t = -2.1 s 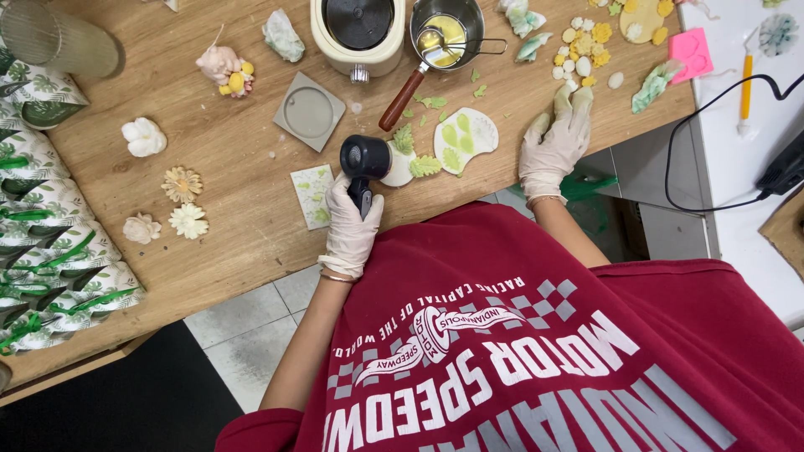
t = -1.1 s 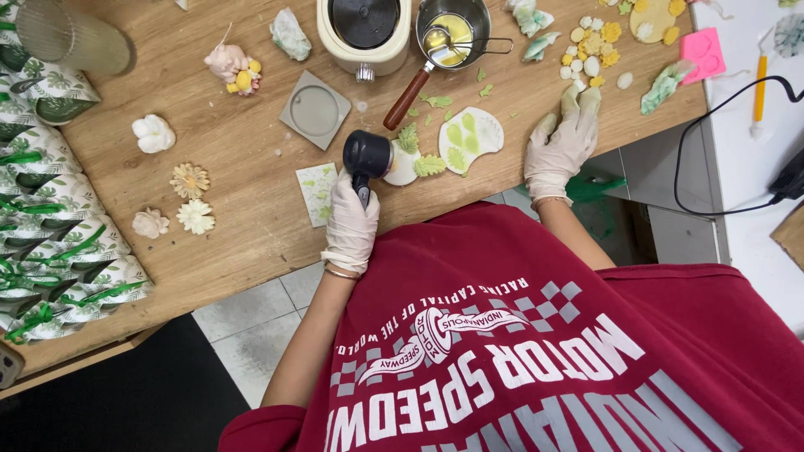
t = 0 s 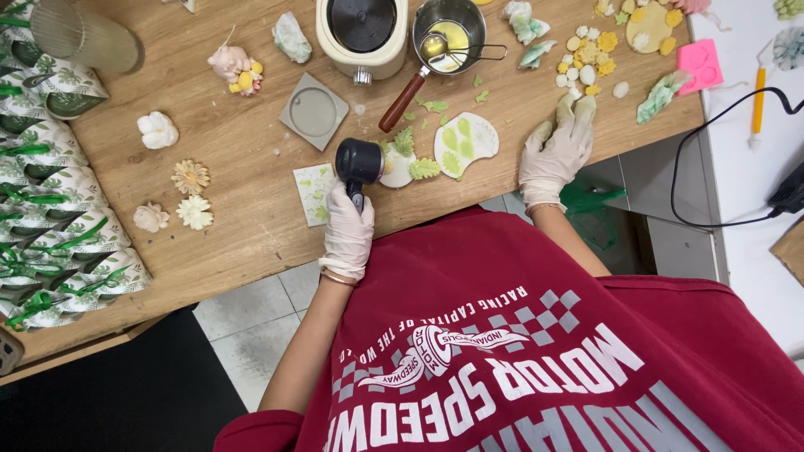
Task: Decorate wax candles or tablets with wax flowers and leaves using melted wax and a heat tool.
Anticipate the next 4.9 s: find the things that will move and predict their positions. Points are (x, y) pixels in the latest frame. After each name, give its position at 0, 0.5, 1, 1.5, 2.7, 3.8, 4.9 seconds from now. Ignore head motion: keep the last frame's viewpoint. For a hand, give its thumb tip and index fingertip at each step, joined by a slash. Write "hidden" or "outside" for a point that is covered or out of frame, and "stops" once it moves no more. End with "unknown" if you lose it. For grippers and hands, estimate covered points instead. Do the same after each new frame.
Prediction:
small pale green wax flower: hidden hidden hidden hidden outside (598, 59) (431, 156)
right hand: (545, 127)/(567, 98) (544, 125)/(568, 96) (543, 124)/(567, 96) (551, 132)/(569, 109) (621, 5)/(639, 4) (611, 62)/(594, 54) (436, 159)/(434, 145)

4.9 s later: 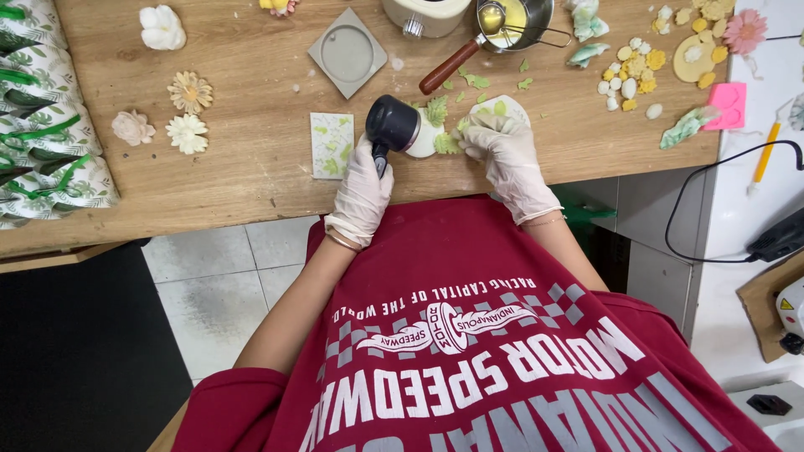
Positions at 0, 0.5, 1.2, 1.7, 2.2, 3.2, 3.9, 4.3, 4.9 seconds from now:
black handheld mini fan: (388, 133) (390, 135) (385, 138) (381, 139) (322, 130) (275, 142) stops
left hand: (387, 166)/(368, 133) (391, 168)/(369, 132) (385, 169)/(365, 138) (382, 170)/(361, 138) (340, 157)/(308, 137) (300, 169)/(238, 131) (431, 145)/(420, 135) (446, 153)/(437, 141) (445, 149)/(443, 143)
right hand: (470, 129)/(470, 114) (459, 128)/(461, 123) (448, 134)/(451, 133) (446, 133)/(453, 132) (446, 130)/(452, 132) (446, 130)/(453, 127) (448, 130)/(454, 127) (459, 125)/(467, 117) (514, 114)/(501, 114)

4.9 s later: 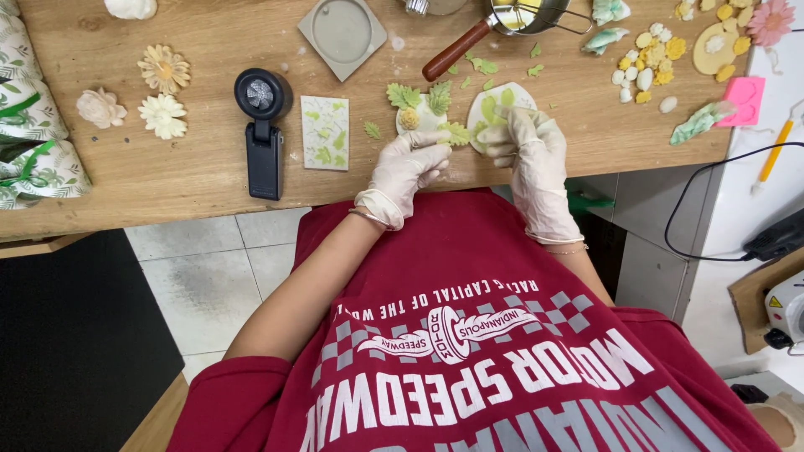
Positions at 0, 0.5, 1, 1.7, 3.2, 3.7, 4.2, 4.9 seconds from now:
metal spoon with wire handle: (539, 10) (539, 10) (539, 10) outside (512, 80) (507, 85) (514, 80) outside
small pale green wax flower: hidden (454, 124) hidden hidden (448, 103) (448, 105) (450, 100) (435, 92)
left hand: (441, 147)/(439, 140) (450, 134)/(447, 127) (441, 130)/(453, 115) (439, 140)/(426, 125) (456, 118)/(429, 82) (457, 120)/(432, 84) (457, 116)/(430, 81) (431, 100)/(407, 74)
right hand: (516, 115)/(502, 113) (470, 127)/(466, 121) (559, 43)/(609, 9) outside (570, 51)/(543, 49) (555, 62)/(529, 50) (572, 57)/(547, 49) outside

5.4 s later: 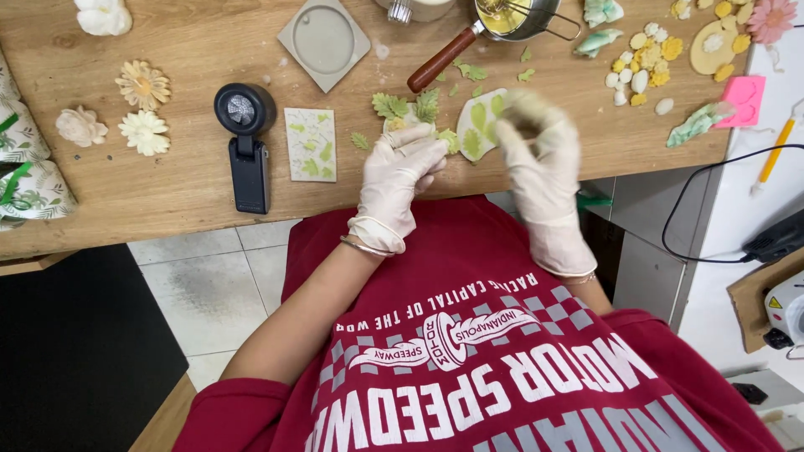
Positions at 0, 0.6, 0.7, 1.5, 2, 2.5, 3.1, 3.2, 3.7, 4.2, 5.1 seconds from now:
left hand: (439, 148)/(423, 130) (438, 163)/(426, 154) (430, 175)/(419, 165) (404, 181)/(406, 136) (400, 176)/(407, 131) (401, 178)/(407, 130) (393, 173)/(402, 114) (394, 172)/(402, 114) (397, 171)/(406, 116) stops
right hand: (497, 129)/(509, 99) (454, 141)/(453, 143) (449, 128)/(450, 135) (428, 125)/(441, 138) stops

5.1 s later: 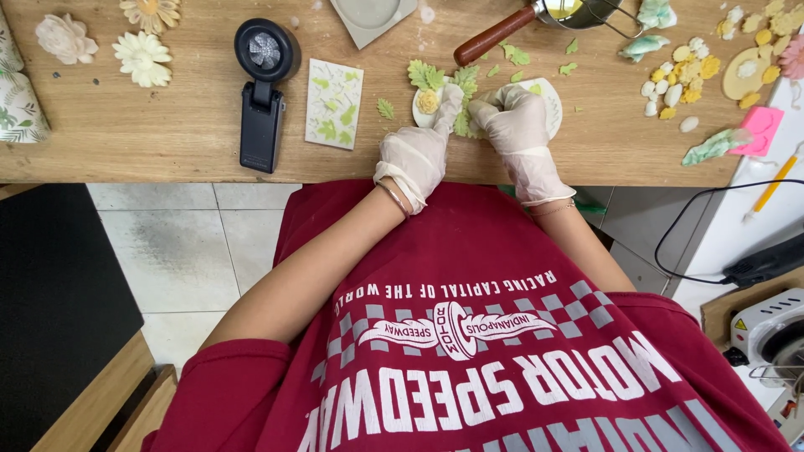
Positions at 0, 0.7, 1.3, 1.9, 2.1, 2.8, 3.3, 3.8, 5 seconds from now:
right hand: (471, 105)/(481, 112) (475, 102)/(483, 114) (474, 102)/(483, 116) (474, 101)/(480, 118) (474, 99)/(481, 117) (472, 101)/(478, 114) (472, 100)/(472, 106) (473, 97)/(472, 105) (470, 87)/(484, 91)

